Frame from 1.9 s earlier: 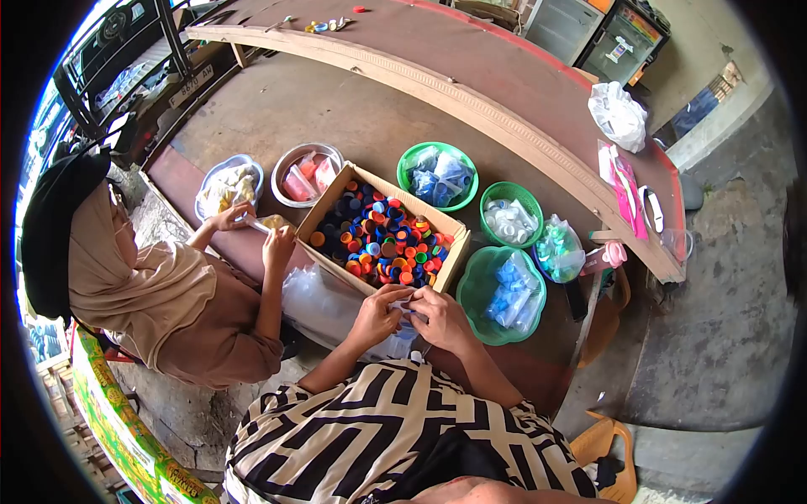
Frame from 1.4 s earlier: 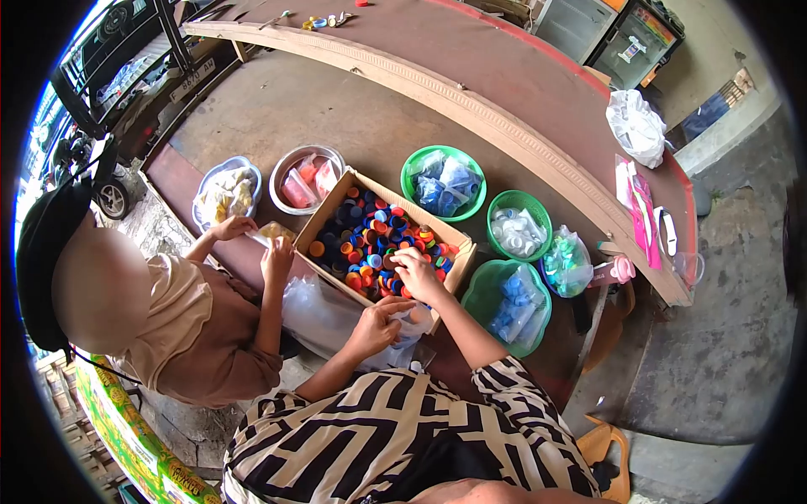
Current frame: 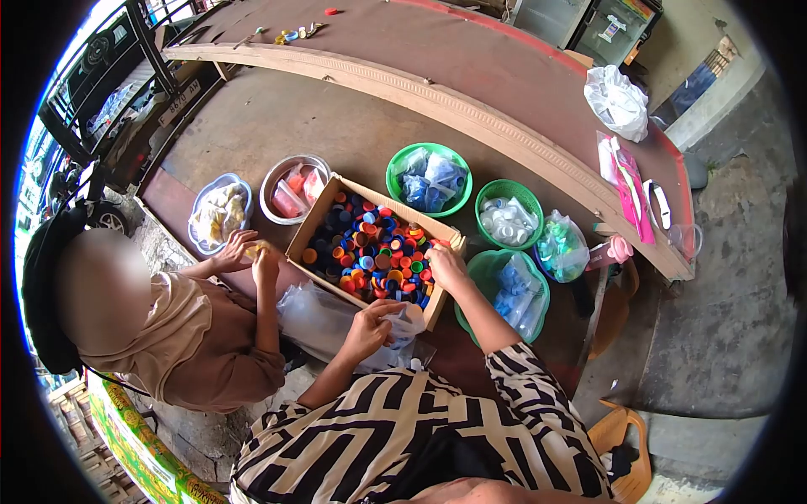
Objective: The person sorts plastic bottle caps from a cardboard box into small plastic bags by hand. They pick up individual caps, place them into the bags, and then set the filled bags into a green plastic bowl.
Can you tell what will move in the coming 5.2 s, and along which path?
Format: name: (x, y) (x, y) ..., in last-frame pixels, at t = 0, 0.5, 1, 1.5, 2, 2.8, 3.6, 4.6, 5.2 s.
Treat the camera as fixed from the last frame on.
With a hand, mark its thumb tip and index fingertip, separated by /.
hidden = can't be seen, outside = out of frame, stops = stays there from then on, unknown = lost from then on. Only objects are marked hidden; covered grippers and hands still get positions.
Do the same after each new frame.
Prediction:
blue bottle cap: hidden hidden (429, 258) (403, 310) hidden hidden hidden hidden hidden
blue bottle cap: hidden hidden hidden hidden hidden (430, 276) (402, 315) hidden hidden
right hand: (430, 255)/(426, 253) (429, 246)/(432, 246) (420, 265)/(425, 247) (408, 316)/(402, 297) (436, 251)/(437, 251) (433, 264)/(427, 268) (429, 270)/(422, 265) (422, 276)/(422, 269) (416, 272)/(417, 272)

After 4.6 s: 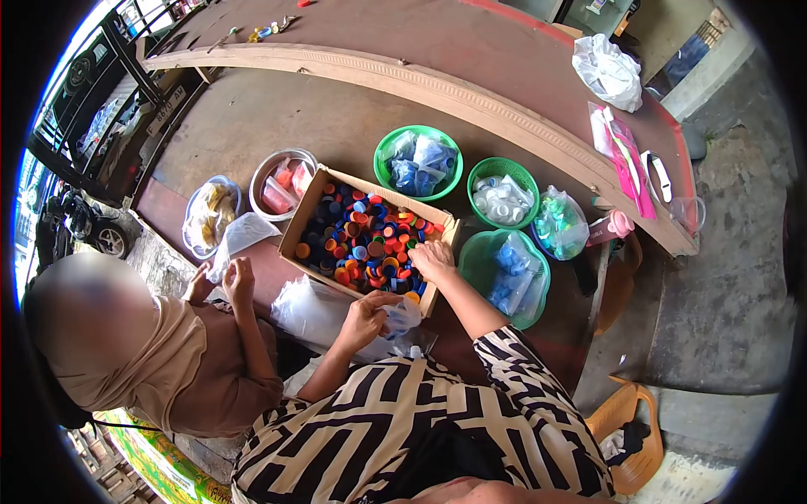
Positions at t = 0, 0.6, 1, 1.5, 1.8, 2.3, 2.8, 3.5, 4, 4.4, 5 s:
small clear plastic bag of blue caps: (400, 319) (398, 324) (401, 330) (398, 321) (396, 324) (394, 314) (395, 309) (396, 310) (392, 311) (390, 315) (417, 334)
blue bottle cap: hidden hidden hidden (410, 251) (397, 310) (390, 309) (393, 306) (395, 309) (390, 309) (387, 312) hidden
left hand: (380, 312)/(400, 298) (379, 318)/(398, 303) (381, 324)/(402, 310) (380, 318)/(398, 299) (380, 312)/(395, 292) (373, 315)/(393, 295) (376, 310)/(394, 289) (377, 312)/(397, 293) (374, 310)/(393, 291) (374, 313)/(390, 291) (413, 340)/(398, 287)
right hand: (418, 262)/(417, 255) (410, 259)/(412, 258) (412, 269)/(410, 265) (406, 260)/(406, 242) (409, 316)/(397, 302) (404, 282)/(391, 280) (411, 249)/(414, 213) (394, 274)/(381, 265) (412, 273)/(410, 274) (401, 276)/(403, 273) (434, 336)/(435, 329)

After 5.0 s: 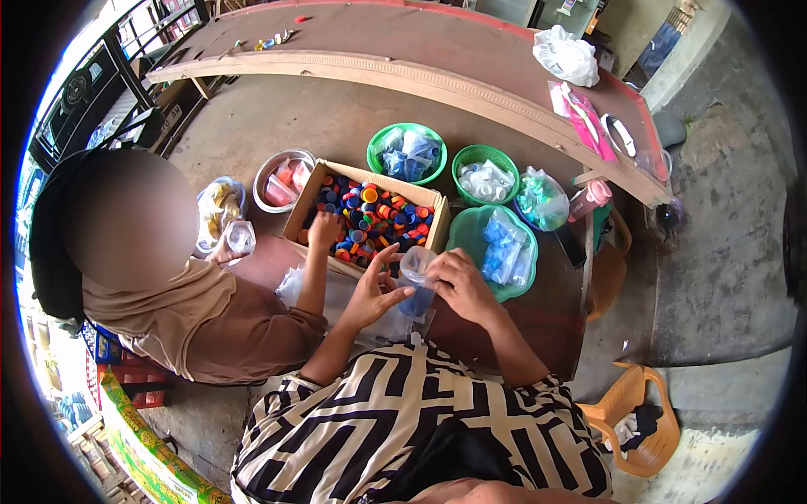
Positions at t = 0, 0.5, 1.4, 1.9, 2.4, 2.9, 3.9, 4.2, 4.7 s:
small clear plastic bag of blue caps: (415, 282) (454, 328) (491, 344) (492, 314) (484, 300) (485, 310) (504, 330) (510, 326) (503, 322)
left hand: (411, 288)/(395, 242) (463, 328)/(465, 296) (495, 345)/(489, 331) (481, 327)/(472, 315) (471, 320)/(458, 310) (476, 325)/(467, 316) (491, 322)/(484, 326) (503, 315)/(498, 316) (490, 329)/(487, 313)
right hand: (430, 283)/(431, 276) (460, 315)/(464, 305) (518, 314)/(517, 312) (527, 330)/(537, 301) (531, 317)/(547, 291) (533, 305)/(551, 281) (518, 335)/(514, 330) (520, 330)/(515, 326) (520, 329)/(514, 322)

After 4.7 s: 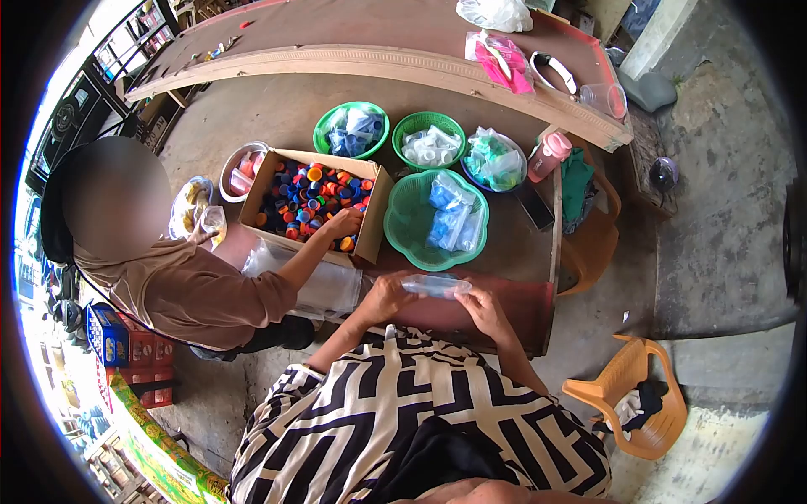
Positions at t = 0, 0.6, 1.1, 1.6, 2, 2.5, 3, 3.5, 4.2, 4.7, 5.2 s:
small clear plastic bag of blue caps: (435, 287) (427, 311) (427, 307) (429, 305) (430, 307) (430, 304) (429, 307) (430, 308) (428, 307) (427, 265) (322, 124)
left hand: (420, 295)/(418, 278) (404, 321)/(409, 328) (414, 325)/(410, 305) (416, 308)/(412, 305) (414, 293)/(409, 289) (427, 306)/(422, 290) (427, 291)/(421, 286) (424, 314)/(430, 288) (425, 313)/(424, 288) (420, 264)/(413, 243) (324, 121)/(311, 125)
right hand: (455, 294)/(450, 288) (445, 317)/(460, 290) (435, 329)/(426, 321) (443, 310)/(445, 312) (447, 300)/(452, 289) (443, 299)/(450, 297) (445, 296)/(449, 288) (439, 301)/(438, 293) (430, 314)/(433, 290) (443, 278)/(443, 261) (460, 277)/(460, 267)

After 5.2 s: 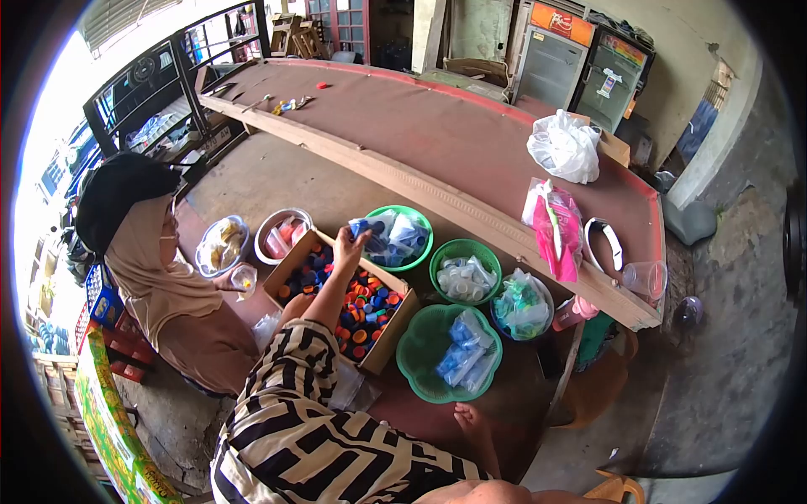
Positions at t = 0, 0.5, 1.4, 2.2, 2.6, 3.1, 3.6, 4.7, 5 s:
small clear plastic bag of blue caps: (367, 231) (362, 211) (381, 234) (374, 239) stops
empty clear plastic bag: hidden hidden hidden (320, 368) (328, 375) (342, 390) (354, 388) (377, 408) (383, 410)
left hand: (370, 228)/(356, 225) (366, 206)/(351, 201) (390, 230)/(378, 218) (356, 393)/(357, 377) (334, 383)/(331, 374) (345, 388)/(352, 379) (325, 368)/(338, 363) (391, 416)/(383, 410) (375, 403)/(368, 400)
right hand: (454, 411)/(457, 401) (470, 414)/(472, 406) (475, 416)/(478, 408) (433, 424)/(434, 413) (417, 426)/(416, 415) (404, 414)/(414, 391) (421, 403)/(411, 396) (392, 417)/(402, 412) (406, 416)/(408, 407)

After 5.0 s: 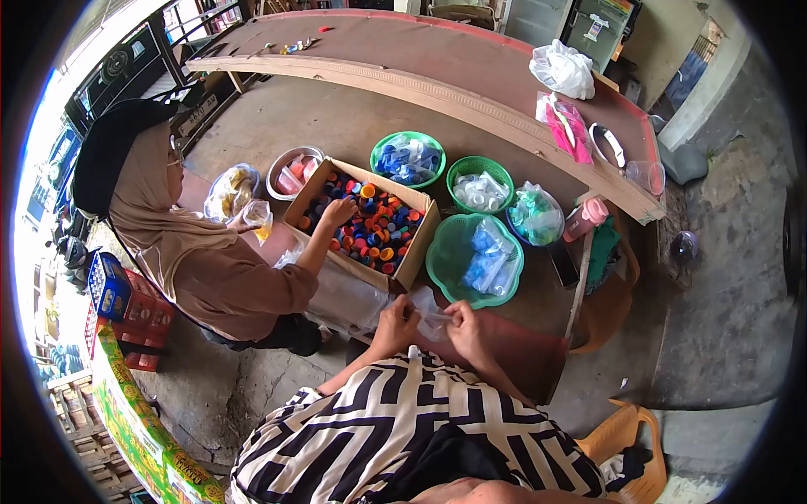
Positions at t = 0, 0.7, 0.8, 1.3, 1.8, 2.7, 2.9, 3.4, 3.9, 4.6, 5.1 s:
empty clear plastic bag: (426, 314) (425, 322) (428, 316) (436, 318) (441, 319) (441, 330) (434, 324) (437, 320) (442, 329) (385, 308) (362, 308)
left hand: (417, 308)/(410, 307) (416, 312)/(422, 318) (414, 309)/(420, 312) (429, 321)/(422, 304) (431, 328)/(435, 329) (425, 330)/(438, 307) (421, 325)/(431, 303) (416, 319)/(434, 300) (447, 349)/(457, 324) (374, 312)/(384, 289) (342, 313)/(345, 293)
right hand: (447, 321)/(448, 310) (449, 314)/(444, 315) (447, 316)/(441, 319) (453, 308)/(453, 307) (458, 323)/(463, 308) (433, 348)/(439, 316) (430, 334)/(433, 316) (459, 321)/(461, 314) (443, 345)/(446, 341) (439, 294)/(436, 286) (393, 231)/(392, 228)

